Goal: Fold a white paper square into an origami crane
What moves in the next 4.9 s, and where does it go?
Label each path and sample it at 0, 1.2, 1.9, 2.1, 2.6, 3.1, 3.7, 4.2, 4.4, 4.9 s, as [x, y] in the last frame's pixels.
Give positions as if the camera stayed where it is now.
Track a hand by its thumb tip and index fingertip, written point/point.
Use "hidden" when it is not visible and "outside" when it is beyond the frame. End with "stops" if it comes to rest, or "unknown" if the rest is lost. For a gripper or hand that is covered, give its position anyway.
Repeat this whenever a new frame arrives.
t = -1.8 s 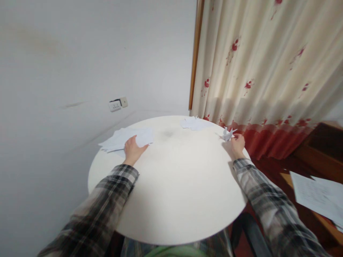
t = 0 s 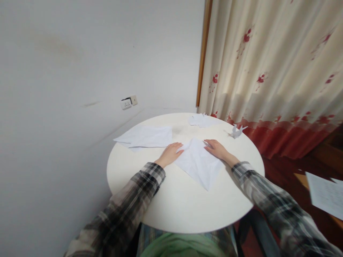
white paper square: [198, 161] [192, 158] [193, 162] [193, 161] [192, 158] [192, 157] [192, 157] [192, 159] [193, 161] [193, 156]
left hand: [184, 150]/[184, 146] [185, 152]/[182, 144] [192, 165]/[192, 151] [192, 163]/[192, 150] [188, 158]/[189, 150] [187, 157]/[189, 152] [187, 155]/[190, 154] [188, 152]/[189, 153] [189, 152]/[190, 154] [187, 148]/[185, 146]
right hand: [206, 147]/[204, 142] [202, 148]/[201, 143] [194, 158]/[190, 148] [193, 159]/[190, 149] [195, 158]/[193, 149] [196, 157]/[193, 149] [197, 154]/[194, 152] [197, 151]/[196, 151] [195, 152]/[194, 152] [199, 148]/[198, 148]

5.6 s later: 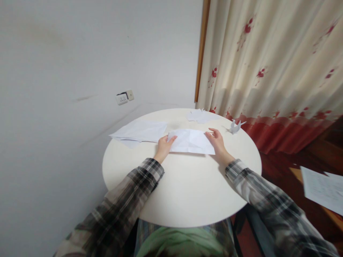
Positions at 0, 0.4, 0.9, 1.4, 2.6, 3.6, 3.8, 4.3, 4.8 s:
white paper square: [190, 141] [188, 139] [189, 146] [190, 147] [186, 149] [188, 150] stops
left hand: [177, 137]/[176, 139] [175, 135]/[174, 136] [175, 143]/[171, 132] [188, 152]/[189, 144] [190, 155]/[189, 144] [191, 155]/[190, 144] [188, 150]/[189, 144] [181, 147]/[176, 140] [187, 152]/[189, 145]
right hand: [206, 133]/[208, 130] [204, 136]/[203, 135] [201, 141]/[203, 139] [201, 143]/[201, 133] [192, 148]/[188, 146] [192, 147]/[197, 138] [192, 147]/[197, 139] unknown

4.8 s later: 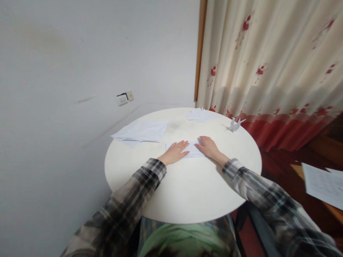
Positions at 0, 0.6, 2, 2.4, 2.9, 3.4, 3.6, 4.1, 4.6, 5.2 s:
right hand: [196, 144]/[199, 139] [198, 143]/[202, 131] [196, 151]/[190, 151] [192, 155]/[187, 151] [196, 163]/[189, 163] stops

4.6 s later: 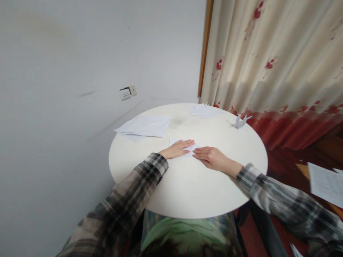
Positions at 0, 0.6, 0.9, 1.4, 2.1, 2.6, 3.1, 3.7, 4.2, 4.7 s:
right hand: [200, 159]/[192, 158] [200, 159]/[192, 158] [200, 159]/[192, 157] [200, 159]/[192, 157] [201, 159]/[191, 156] [201, 159]/[192, 156] [194, 145]/[198, 143] [205, 154]/[205, 146] [212, 157]/[210, 148] [198, 145]/[206, 145]

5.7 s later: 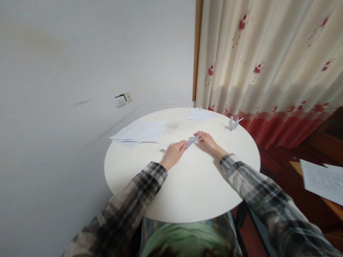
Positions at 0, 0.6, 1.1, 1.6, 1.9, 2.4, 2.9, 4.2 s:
white paper square: [190, 142] [193, 138] [198, 162] [197, 159] [195, 153] [194, 153] [188, 154] [192, 154]
left hand: [187, 144]/[189, 146] [168, 132]/[181, 137] [183, 142]/[186, 144] [187, 154]/[192, 152] [185, 153]/[187, 150] [186, 154]/[190, 147] [186, 153]/[187, 149] [188, 155]/[190, 148]

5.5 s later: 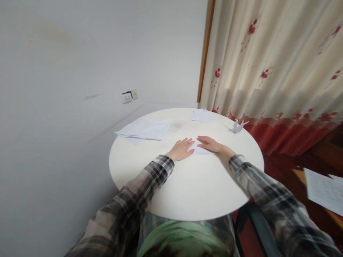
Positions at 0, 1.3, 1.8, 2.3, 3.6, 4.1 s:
white paper square: [197, 148] [198, 149] [198, 149] [198, 149] [191, 140] [190, 144]
left hand: [194, 150]/[195, 142] [197, 155]/[196, 145] [197, 157]/[197, 144] [195, 152]/[198, 141] [186, 140]/[189, 133] [187, 140]/[189, 137]

